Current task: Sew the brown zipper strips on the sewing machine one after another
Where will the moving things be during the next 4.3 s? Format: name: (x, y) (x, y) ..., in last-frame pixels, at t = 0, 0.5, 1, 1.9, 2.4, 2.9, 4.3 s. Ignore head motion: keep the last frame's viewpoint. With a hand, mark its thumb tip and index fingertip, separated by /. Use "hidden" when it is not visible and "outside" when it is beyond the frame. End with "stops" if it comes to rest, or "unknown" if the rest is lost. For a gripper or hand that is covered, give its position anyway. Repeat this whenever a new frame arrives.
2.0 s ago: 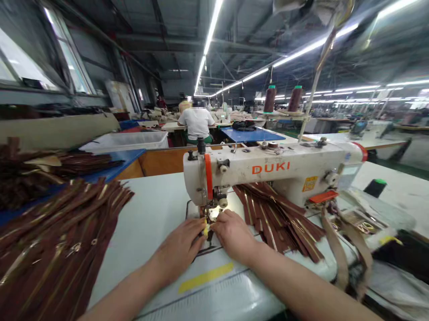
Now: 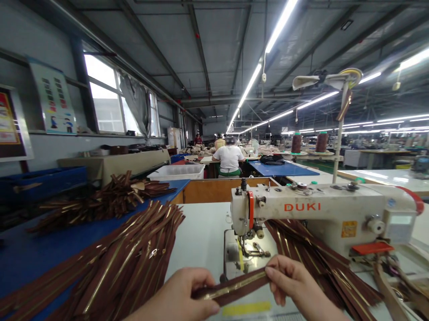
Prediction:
brown zipper strip: (218, 292) (204, 287) (194, 287) (189, 287) (188, 288) (187, 291) (250, 319)
right hand: (264, 270)/(268, 282) (237, 263)/(241, 265) (242, 261)/(242, 263) (252, 268)/(250, 270) (254, 265)/(252, 269) (254, 263)/(252, 268) (256, 261)/(252, 263)

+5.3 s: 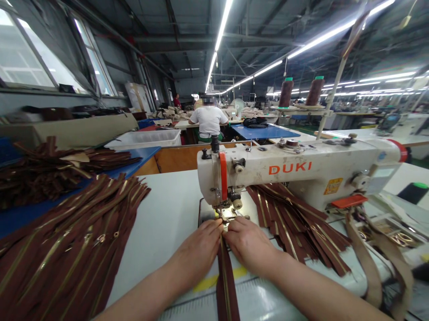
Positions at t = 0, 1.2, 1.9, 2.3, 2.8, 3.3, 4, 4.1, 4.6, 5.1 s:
brown zipper strip: (225, 281) (226, 280) (229, 295) (235, 299) (235, 297) (232, 301) (230, 299) (230, 299) (230, 299) (229, 293)
left hand: (217, 238)/(227, 229) (217, 237)/(225, 232) (221, 268)/(230, 252) (235, 315)/(240, 292) (234, 307)/(246, 291) (226, 298)/(241, 289) (220, 272)/(234, 266) stops
right hand: (226, 240)/(228, 244) (228, 237)/(228, 240) (238, 252)/(232, 255) (240, 280)/(232, 282) (236, 280)/(230, 276) (236, 283)/(230, 277) (241, 280)/(233, 276) (240, 280)/(233, 278) (242, 287)/(235, 279) (240, 283)/(235, 277)

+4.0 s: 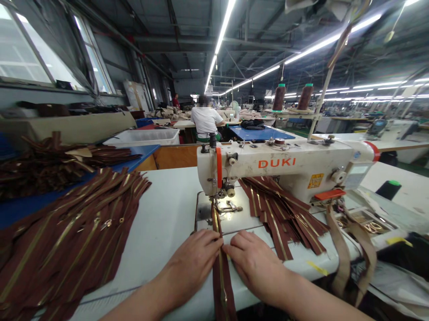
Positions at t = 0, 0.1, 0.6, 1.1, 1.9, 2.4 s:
brown zipper strip: (222, 272) (222, 272) (222, 273) (221, 268) (217, 257) (215, 256)
left hand: (214, 250)/(226, 246) (214, 250)/(226, 247) (213, 252)/(225, 248) (214, 250)/(226, 246) (212, 226)/(220, 223) (212, 225)/(219, 219)
right hand: (232, 257)/(225, 255) (230, 258)/(225, 256) (233, 264)/(227, 258) (231, 261)/(227, 257) (224, 229)/(223, 229) (224, 222)/(221, 221)

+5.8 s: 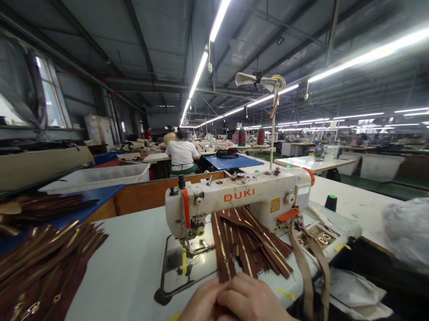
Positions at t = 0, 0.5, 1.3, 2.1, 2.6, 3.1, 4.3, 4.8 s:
brown zipper strip: (225, 260) (224, 266) (217, 265) (219, 267) (219, 268) (214, 268) (219, 307) (236, 313)
bunch of brown zipper strips: (253, 239) (253, 239) (255, 240) (255, 244) (250, 248) (252, 241) stops
left hand: (242, 291)/(233, 292) (230, 285)/(233, 281) (227, 290)/(227, 283) (226, 287)/(229, 286) (226, 288)/(229, 287) (220, 288)/(227, 284) unknown
right hand: outside/(218, 308) (233, 260)/(229, 258) (256, 222)/(249, 219) (245, 217)/(243, 218) (226, 215)/(230, 210) (228, 244)/(226, 225) (216, 294)/(223, 314) (221, 282)/(220, 294)

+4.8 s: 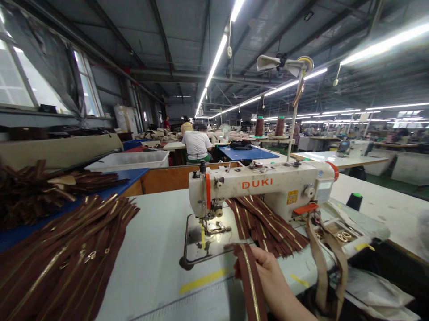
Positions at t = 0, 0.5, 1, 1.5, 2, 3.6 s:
brown zipper strip: (252, 285) (197, 289) (194, 276) (201, 255) stops
right hand: (238, 258)/(236, 268) (205, 288)/(194, 314) (197, 293)/(204, 302) (210, 258)/(210, 263) (209, 255)/(208, 259) (205, 256)/(202, 258)

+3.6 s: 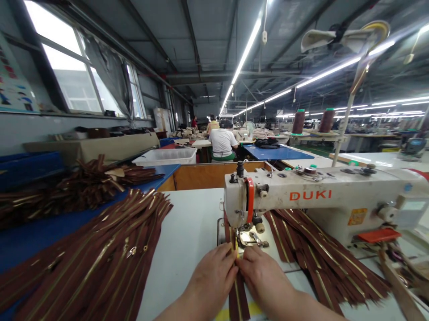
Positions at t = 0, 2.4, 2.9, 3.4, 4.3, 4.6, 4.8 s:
brown zipper strip: (235, 269) (242, 260) stops
left hand: (230, 266)/(239, 255) (241, 261)/(244, 249) (243, 261)/(244, 250) (241, 261)/(243, 250) (243, 277)/(245, 256) stops
right hand: (241, 270)/(237, 271) (237, 227)/(236, 228) (237, 227)/(235, 224) (238, 228)/(235, 225) (244, 231)/(241, 231) (258, 260)/(250, 262) (253, 271)/(244, 271)

